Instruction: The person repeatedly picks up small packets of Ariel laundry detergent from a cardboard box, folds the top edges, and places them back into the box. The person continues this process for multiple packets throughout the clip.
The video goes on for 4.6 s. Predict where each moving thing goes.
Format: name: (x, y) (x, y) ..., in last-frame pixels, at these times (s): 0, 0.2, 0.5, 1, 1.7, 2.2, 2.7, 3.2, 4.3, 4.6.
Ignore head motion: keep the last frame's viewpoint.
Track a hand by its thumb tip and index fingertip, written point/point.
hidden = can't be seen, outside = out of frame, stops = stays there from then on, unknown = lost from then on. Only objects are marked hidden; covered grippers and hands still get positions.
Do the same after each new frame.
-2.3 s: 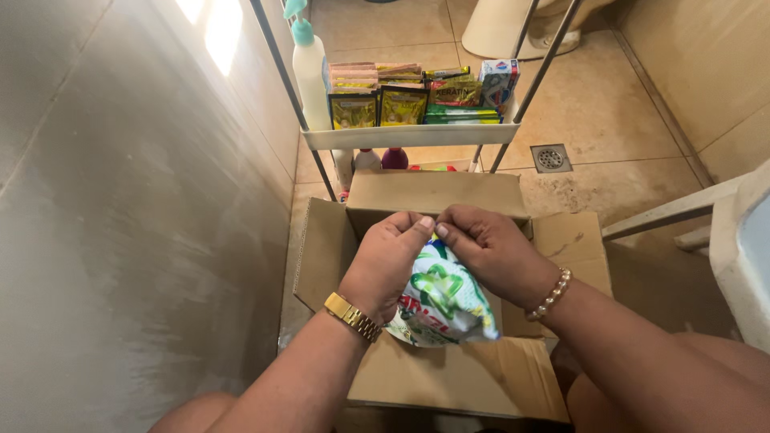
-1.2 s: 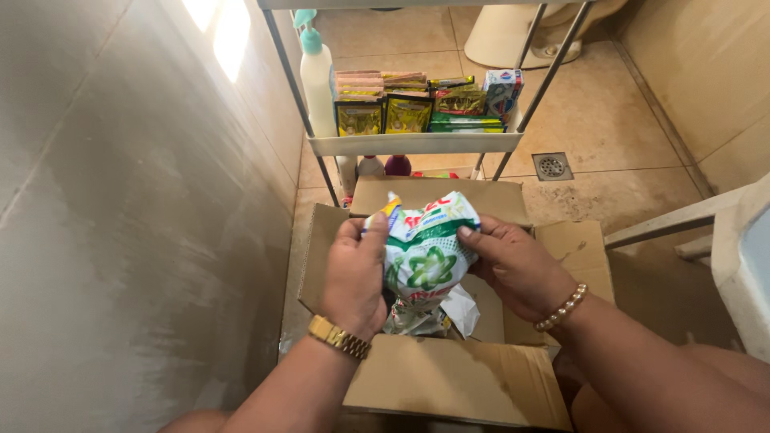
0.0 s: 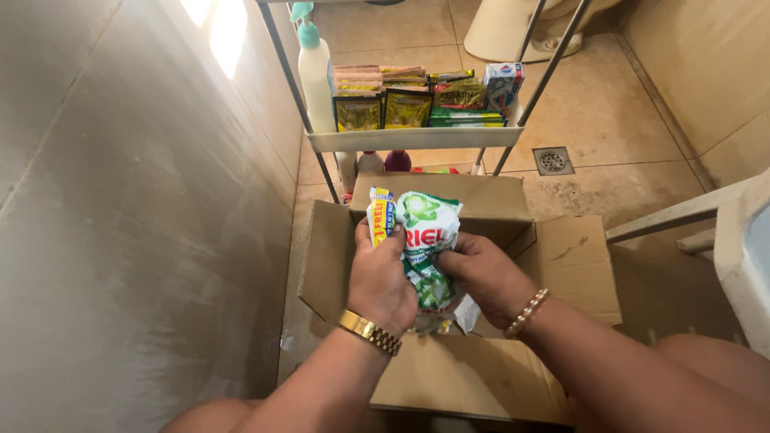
single Ariel detergent sachet: (419, 224) (425, 226) (431, 230) (400, 223) (427, 227) (402, 221) (396, 225) (419, 275) (428, 280) hidden
strip of Ariel detergent sachets: (428, 290) (437, 291) (439, 294) (428, 287) (439, 289) (426, 286) (424, 286) (449, 298) stops
left hand: (397, 224)/(389, 207) (405, 225)/(397, 210) (414, 231)/(405, 214) (380, 224)/(376, 211) (405, 228)/(401, 218) (378, 223)/(377, 211) (371, 226)/(377, 214) (427, 258)/(442, 217) (431, 245)/(422, 250) (435, 253)/(431, 250)
right hand: (437, 258)/(420, 250) (439, 262)/(421, 249) (442, 263)/(425, 254) (452, 242)/(425, 232) (446, 242)/(429, 241) (446, 243)/(422, 233) (439, 237)/(418, 238) (441, 251)/(430, 263) (440, 246)/(445, 256) (442, 242)/(441, 255)

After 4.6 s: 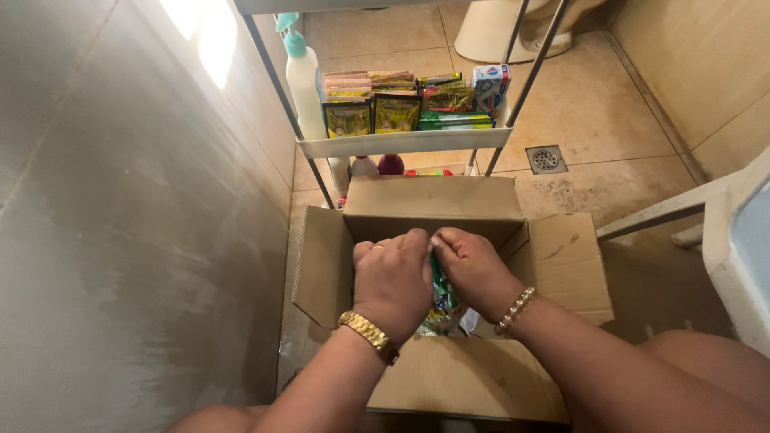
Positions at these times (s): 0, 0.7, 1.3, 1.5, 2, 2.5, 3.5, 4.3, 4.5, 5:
single Ariel detergent sachet: hidden hidden (410, 279) (406, 286) (408, 286) (404, 301) (414, 296) (402, 294) (401, 300) (402, 306)
strip of Ariel detergent sachets: (442, 301) (445, 297) (445, 299) (443, 300) (447, 295) (447, 307) (461, 309) (463, 311) (466, 315) (457, 314)
left hand: (428, 255)/(423, 252) (440, 231)/(434, 234) (446, 265)/(428, 250) (437, 265)/(426, 269) (432, 240)/(440, 244) (429, 306)/(416, 289) (443, 299)/(423, 287) (433, 291)/(427, 283) (427, 313)/(415, 297) (428, 289)/(426, 289)
right hand: (435, 244)/(434, 256) (448, 228)/(437, 237) (443, 259)/(442, 255) (446, 263)/(451, 257) (444, 240)/(444, 248) (447, 294)/(443, 287) (445, 297)/(451, 296) (446, 299)/(446, 297) (451, 315)/(448, 303) (449, 297)/(442, 293)

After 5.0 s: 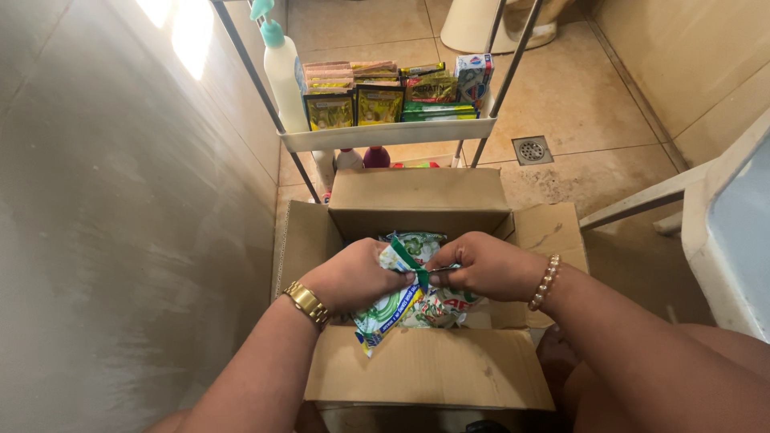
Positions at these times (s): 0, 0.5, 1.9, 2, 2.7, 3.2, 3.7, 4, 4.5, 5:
single Ariel detergent sachet: (387, 297) (385, 291) (391, 271) (389, 271) (401, 278) (396, 278) (396, 260) (393, 279) (401, 281) (403, 276)
strip of Ariel detergent sachets: (443, 303) (447, 303) (443, 289) (442, 290) (449, 289) (439, 293) (444, 279) (440, 292) (451, 286) (452, 286)
left hand: (413, 280)/(411, 279) (412, 277)/(412, 281) (414, 236)/(420, 246) (413, 239)/(420, 246) (424, 248)/(427, 255) (416, 254)/(408, 257) (410, 222)/(414, 230) (425, 262)/(420, 268) (424, 247)/(426, 249) (421, 233)/(431, 236)
right hand: (435, 287)/(428, 283) (430, 291)/(431, 289) (432, 242)/(425, 253) (432, 243)/(427, 256) (430, 235)/(424, 251) (420, 256)/(423, 261) (431, 220)/(427, 235) (422, 244)/(425, 252) (434, 228)/(428, 244) (438, 214)/(431, 231)

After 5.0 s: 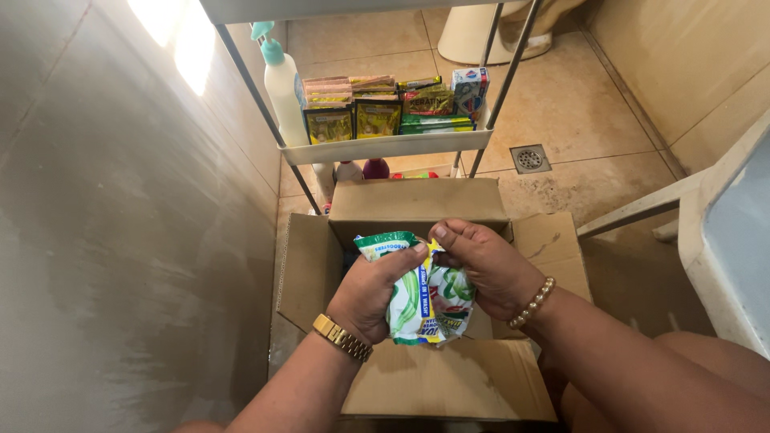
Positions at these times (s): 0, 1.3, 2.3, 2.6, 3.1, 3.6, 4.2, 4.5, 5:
single Ariel detergent sachet: (403, 289) (421, 247) (412, 253) (418, 251) (416, 230) (396, 237) (364, 248) (394, 279) (409, 265)
strip of Ariel detergent sachets: (451, 298) (456, 298) (449, 293) (449, 295) (449, 293) (449, 292) (452, 290) (456, 291) (450, 317)
left hand: (421, 246)/(431, 249) (400, 268)/(407, 253) (414, 245)/(413, 238) (423, 259)/(417, 236) (389, 243)/(375, 230) (359, 235)/(362, 225) (361, 247)/(359, 240) (363, 269)/(371, 264) (385, 263)/(392, 260)
right hand: (437, 227)/(431, 243) (447, 233)/(437, 229) (438, 240)/(432, 206) (436, 240)/(430, 241) (449, 225)/(442, 227) (455, 230)/(445, 229) (455, 228)/(446, 229) (457, 230)/(447, 232) (473, 256)/(453, 260)

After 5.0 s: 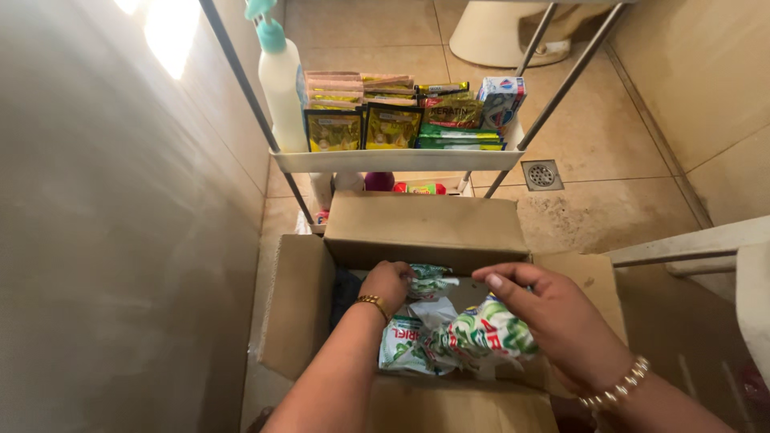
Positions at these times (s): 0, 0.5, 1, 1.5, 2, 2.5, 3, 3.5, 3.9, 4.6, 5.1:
single Ariel detergent sachet: (427, 283) (412, 288) (435, 284) stops
strip of Ariel detergent sachets: (469, 337) (479, 352) (481, 341) (472, 313) (458, 306) (442, 279) (435, 264) (432, 259) (430, 250) (418, 250) (414, 252)
left hand: (405, 279)/(411, 277) (395, 283)/(401, 276) (426, 304)/(441, 276) (468, 336)/(468, 291) (465, 329)/(464, 285) (429, 273)/(438, 254) (405, 240)/(424, 234) (427, 268)/(433, 243) (424, 245)/(429, 213) (389, 231)/(389, 204) (385, 230)/(385, 204)
right hand: (494, 281)/(474, 283) (518, 300)/(491, 304) (510, 277)/(485, 281) (480, 244)/(457, 251) (458, 232)/(445, 231) (489, 214)/(460, 215) (457, 252)/(446, 237) (472, 233)/(461, 223) (447, 261)/(460, 248) (484, 232)/(485, 263) (478, 258)/(479, 280)

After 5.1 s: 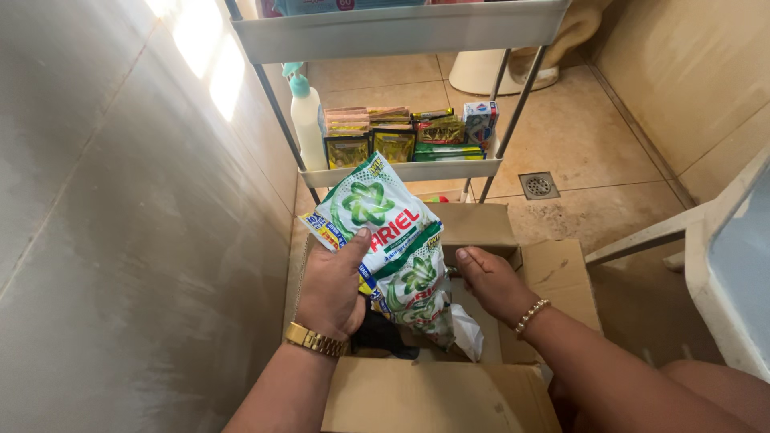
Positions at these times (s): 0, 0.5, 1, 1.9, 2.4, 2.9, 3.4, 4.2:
strip of Ariel detergent sachets: (395, 250) (396, 251) (394, 254) (411, 257) (406, 320) (404, 343) (412, 332) (417, 321)
left hand: (365, 230)/(365, 204) (356, 225)/(354, 198) (350, 225)/(343, 199) (384, 239)/(395, 219) (393, 273)/(385, 264) (416, 324)/(401, 318) (409, 324)/(402, 306) (416, 288)/(411, 285)
right hand: (461, 254)/(464, 276) (483, 273)/(492, 283) (511, 284)/(519, 294) (452, 260)/(440, 266) (437, 291)/(430, 298) (423, 324)/(422, 330) (419, 315)/(419, 320) (424, 291)/(423, 298)

